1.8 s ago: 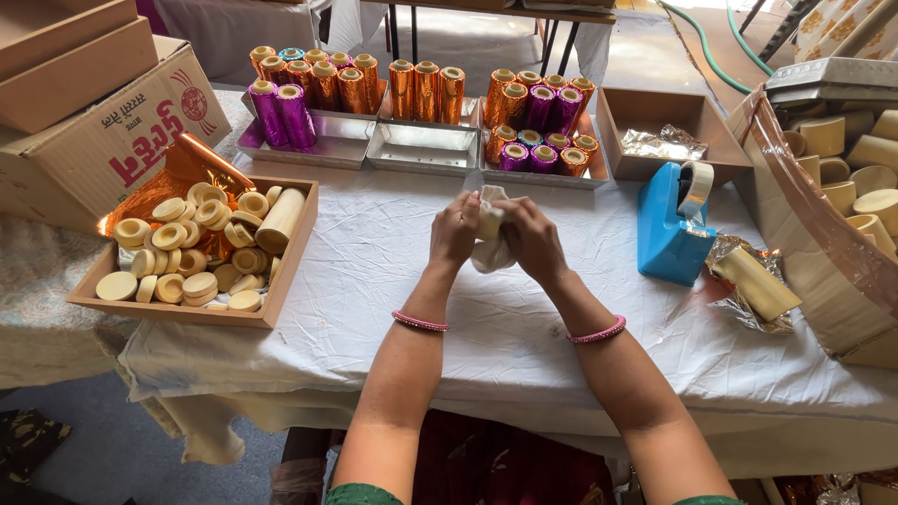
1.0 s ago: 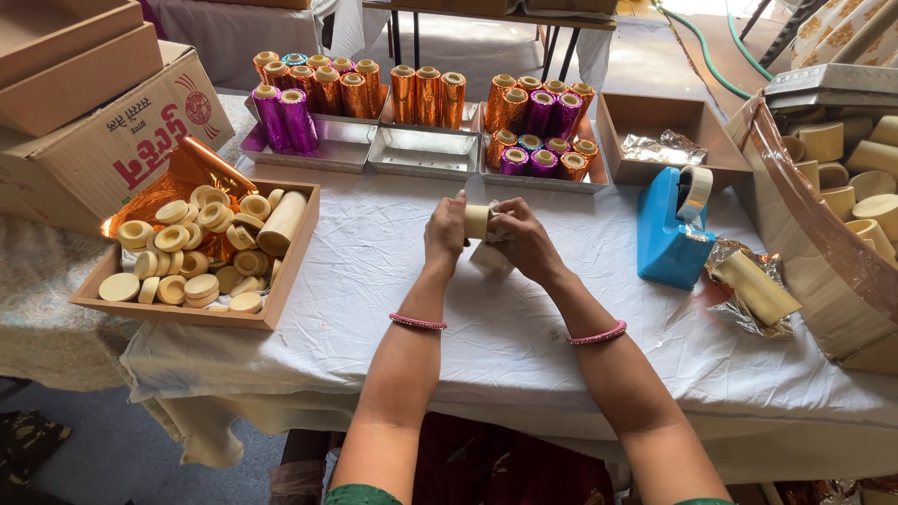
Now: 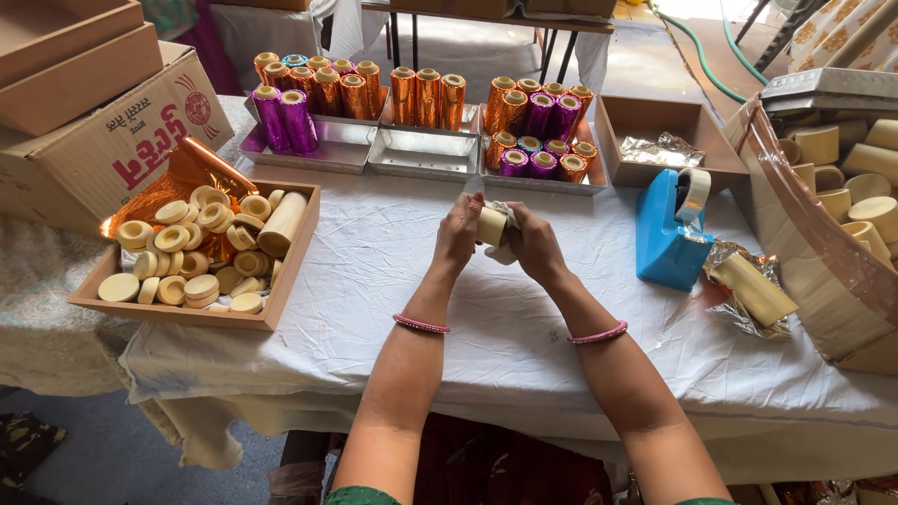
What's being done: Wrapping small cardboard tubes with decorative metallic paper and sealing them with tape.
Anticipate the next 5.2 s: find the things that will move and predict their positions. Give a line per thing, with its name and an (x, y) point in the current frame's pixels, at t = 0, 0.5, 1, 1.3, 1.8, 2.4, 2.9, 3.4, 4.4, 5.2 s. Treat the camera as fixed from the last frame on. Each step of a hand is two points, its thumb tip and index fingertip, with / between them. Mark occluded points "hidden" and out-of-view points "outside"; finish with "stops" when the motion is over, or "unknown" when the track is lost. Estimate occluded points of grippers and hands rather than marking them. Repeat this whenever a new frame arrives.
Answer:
short cream cardboard tube: (490, 226) (490, 222) (456, 215) (494, 222) (491, 225) (489, 223) (485, 224) (487, 211) (503, 217) (502, 223)
white wiping cloth: (502, 241) (504, 245) (475, 212) (505, 233) (506, 229) (499, 221) (502, 233) (511, 221) (526, 224) (513, 226)
left hand: (477, 192)/(484, 212) (480, 197)/(483, 205) (442, 190)/(453, 207) (489, 205)/(486, 210) (482, 201)/(482, 207) (476, 198)/(482, 211) (471, 194)/(475, 208) (496, 223)/(487, 186) (516, 238)/(505, 201) (512, 236)/(512, 209)
right hand: (505, 224)/(504, 203) (500, 224)/(491, 220) (486, 240)/(480, 212) (510, 208)/(500, 210) (509, 211)/(502, 215) (509, 208)/(501, 183) (502, 223)/(497, 212) (511, 211)/(506, 209) (531, 206)/(521, 202) (515, 210)/(514, 187)

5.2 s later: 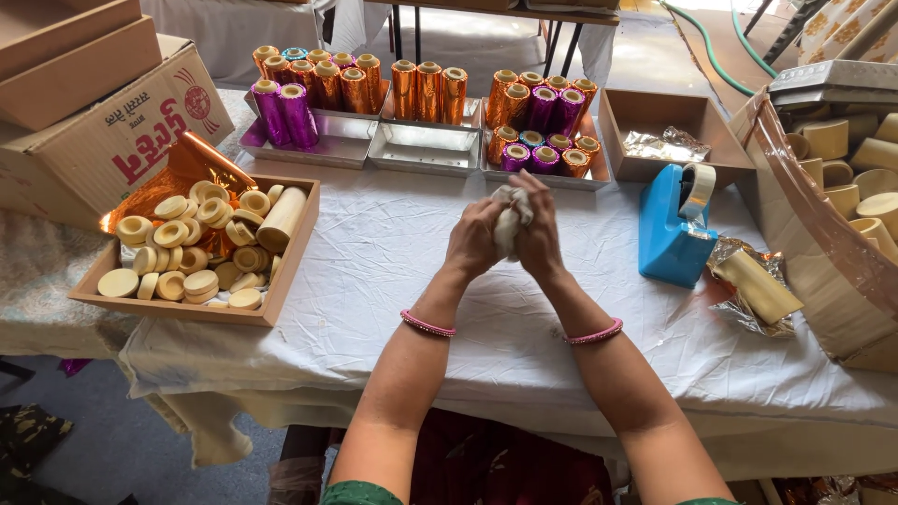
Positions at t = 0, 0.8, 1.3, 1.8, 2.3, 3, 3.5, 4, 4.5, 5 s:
short cream cardboard tube: (500, 217) (491, 214) (500, 222) (499, 223) (498, 223) (497, 221) (491, 219) (490, 217) (495, 219) (475, 212)
left hand: (510, 230)/(510, 203) (507, 219)/(491, 200) (510, 221)/(501, 203) (511, 231)/(504, 205) (507, 222)/(498, 206) (505, 221)/(499, 204) (495, 223)/(491, 206) (498, 222)/(489, 202) (505, 232)/(492, 205) (485, 199)/(478, 214)
right hand: (513, 203)/(512, 180) (505, 214)/(507, 203) (510, 205)/(518, 201) (505, 212)/(510, 207) (500, 221)/(508, 218) (508, 209)/(516, 205) (497, 221)/(504, 218) (503, 218)/(510, 216) (506, 209)/(512, 207) (497, 220)/(499, 196)

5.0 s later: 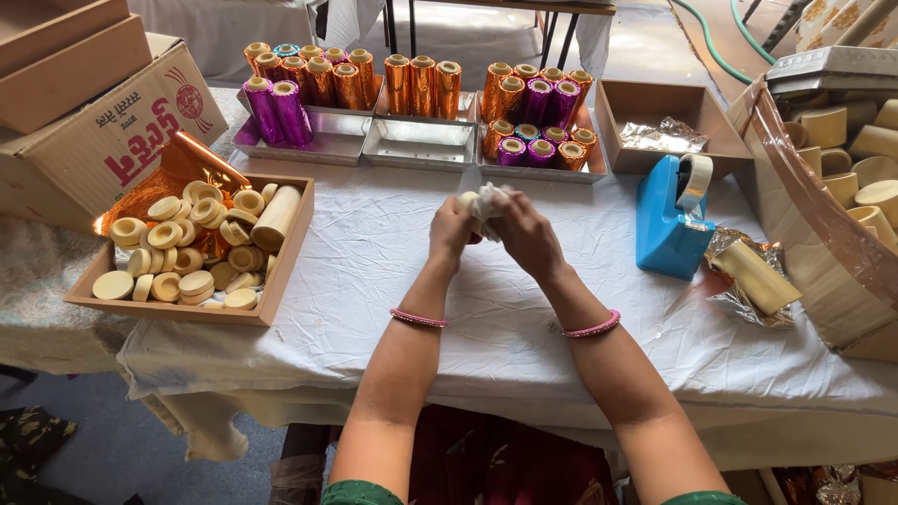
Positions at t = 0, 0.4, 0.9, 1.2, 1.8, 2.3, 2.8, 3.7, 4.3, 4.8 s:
short cream cardboard tube: (470, 208) (481, 219) (482, 218) (481, 219) (484, 218) (485, 218) (471, 207) (470, 212) (480, 195) (472, 192)
left hand: (481, 195)/(474, 209) (473, 189)/(475, 209) (474, 191)/(475, 200) (474, 187)/(478, 203) (475, 187)/(475, 204) (474, 188)/(474, 200) (455, 181)/(461, 195) (455, 181)/(460, 204) (495, 202)/(470, 176) (480, 189)/(469, 198)
right hand: (492, 215)/(493, 192) (496, 215)/(494, 197) (501, 212)/(496, 197) (498, 212)/(493, 194) (501, 212)/(500, 198) (503, 211)/(499, 198) (494, 226)/(489, 211) (497, 221)/(495, 219) (511, 205)/(501, 182) (495, 208)/(494, 178)

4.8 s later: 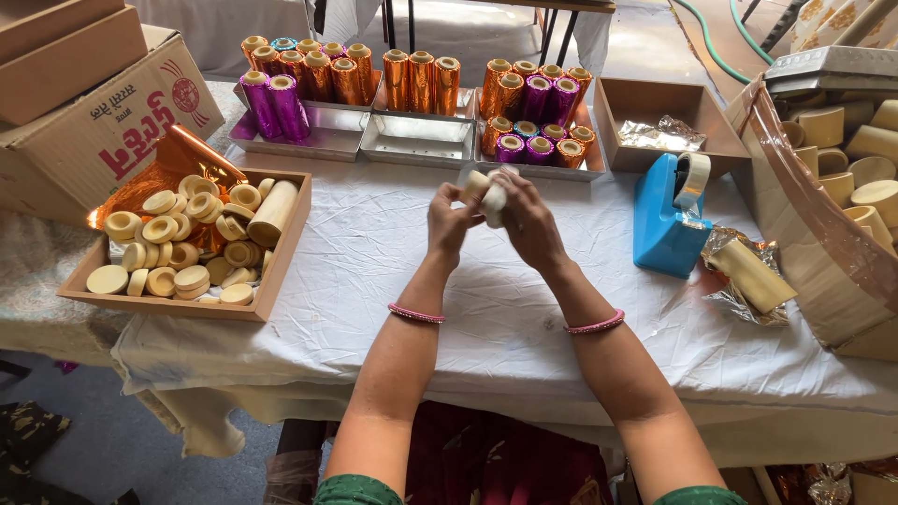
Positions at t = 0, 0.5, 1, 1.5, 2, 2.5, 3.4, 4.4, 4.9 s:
short cream cardboard tube: (474, 189) (489, 203) (480, 199) (483, 200) (481, 203) (481, 205) (496, 204) (489, 207) (485, 202)
white wiping cloth: (494, 201) (506, 193) (500, 193) (506, 190) (503, 190) (503, 191) (511, 187) (506, 196) (506, 195)
left hand: (481, 187)/(471, 195) (507, 221)/(501, 194) (503, 216)/(491, 174) (503, 222)/(495, 181) (501, 219)/(490, 186) (500, 218)/(489, 188) (510, 225)/(498, 185) (505, 218)/(496, 183) (503, 214)/(494, 179)
right hand: (497, 206)/(496, 175) (513, 200)/(508, 183) (506, 201)/(507, 180) (508, 197)/(510, 174) (501, 199)/(504, 175) (493, 205)/(501, 183) (512, 191)/(516, 172) (502, 210)/(504, 188) (502, 208)/(505, 187)

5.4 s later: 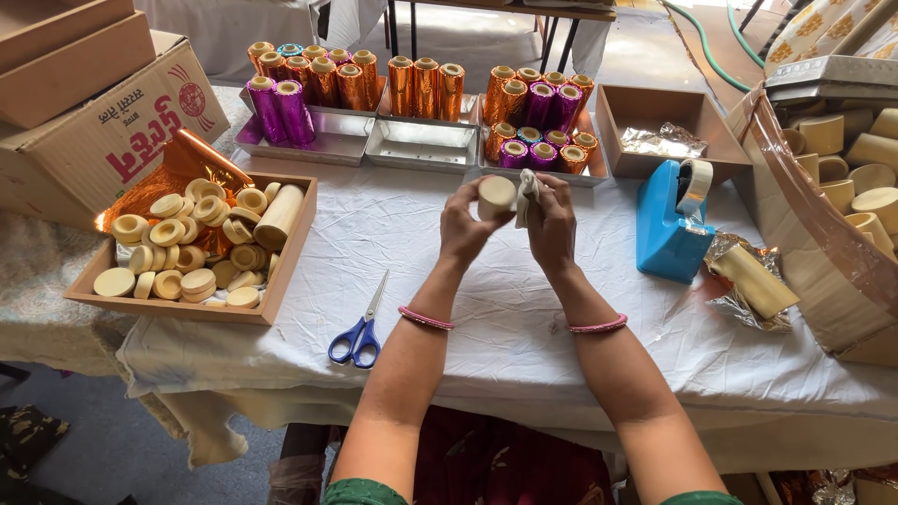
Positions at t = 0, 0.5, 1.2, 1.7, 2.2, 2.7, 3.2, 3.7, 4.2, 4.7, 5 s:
short cream cardboard tube: (495, 198) (494, 201) (482, 213) (491, 218) (490, 217) (486, 212) (493, 214) (494, 211) (498, 206) (484, 213) (484, 208)
white wiping cloth: (526, 196) (518, 195) (510, 184) (497, 212) (505, 224) (507, 220) (508, 224) (498, 208) (523, 216) (499, 188) (496, 193)
left hand: (514, 213)/(490, 179) (504, 208)/(490, 176) (469, 183)/(481, 216) (480, 186)/(482, 212) (480, 190)/(482, 203) (474, 186)/(476, 200) (485, 192)/(483, 195) (502, 226)/(490, 178) (519, 225)/(500, 183) (502, 220)/(483, 189) (497, 211)/(484, 188)
right hand: (530, 195)/(531, 176) (515, 207)/(514, 195) (500, 210)/(495, 209) (507, 213)/(492, 193) (504, 218)/(499, 200) (508, 228)/(497, 216) (505, 218)/(498, 205) (489, 225)/(498, 204) (532, 188)/(505, 196) (490, 215)/(488, 187) (492, 215)/(489, 182)

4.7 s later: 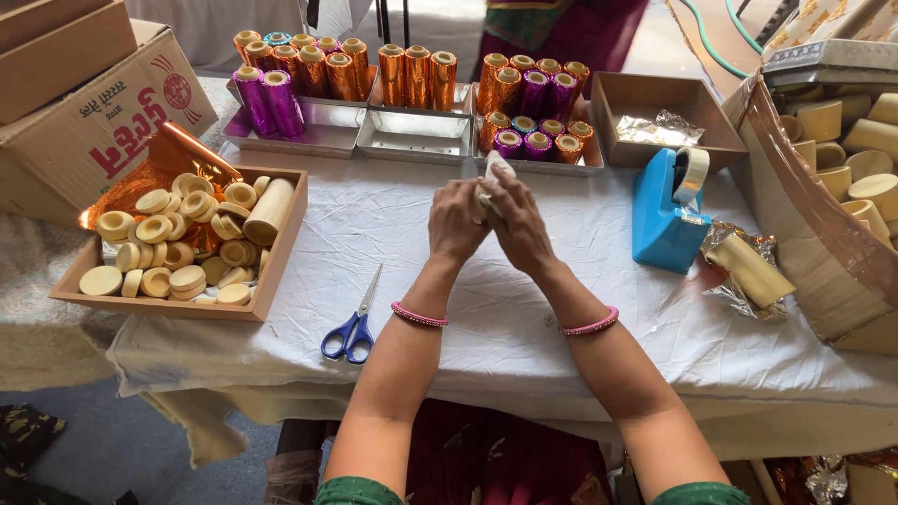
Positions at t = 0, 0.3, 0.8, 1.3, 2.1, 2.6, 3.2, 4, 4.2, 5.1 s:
short cream cardboard tube: (478, 205) (479, 200) (484, 199) (488, 208) (482, 179) (593, 284) (512, 185) (498, 193) (499, 192) (465, 208)
white wiping cloth: (494, 180) (491, 185) (500, 194) (503, 195) (510, 194) (573, 215) (573, 215) (573, 215) (573, 215) (580, 185)
blue-handled scissors: (355, 321) (355, 321) (355, 321) (355, 321) (355, 321) (355, 321) (605, 277) (709, 332) stops
orange and silver foil sheet: (741, 272) (741, 272) (741, 272) (741, 272) (741, 272) (741, 272) (741, 272) (746, 267) (803, 211) (460, 255)
left hand: (497, 212)/(477, 180) (492, 203)/(478, 180) (508, 199)/(475, 192) (475, 179)/(485, 195) (494, 186)/(459, 165) (586, 298)/(580, 290) (529, 206)/(487, 175) (509, 198)/(481, 177) (511, 195)/(481, 172) (473, 208)/(450, 197)
right hand: (484, 207)/(482, 178) (486, 207)/(483, 173) (520, 187)/(507, 163) (508, 187)/(497, 179) (503, 203)/(509, 179) (449, 297)/(424, 257) (658, 278)/(660, 269) (767, 261)/(776, 257) (828, 193)/(823, 199) (527, 201)/(543, 185)

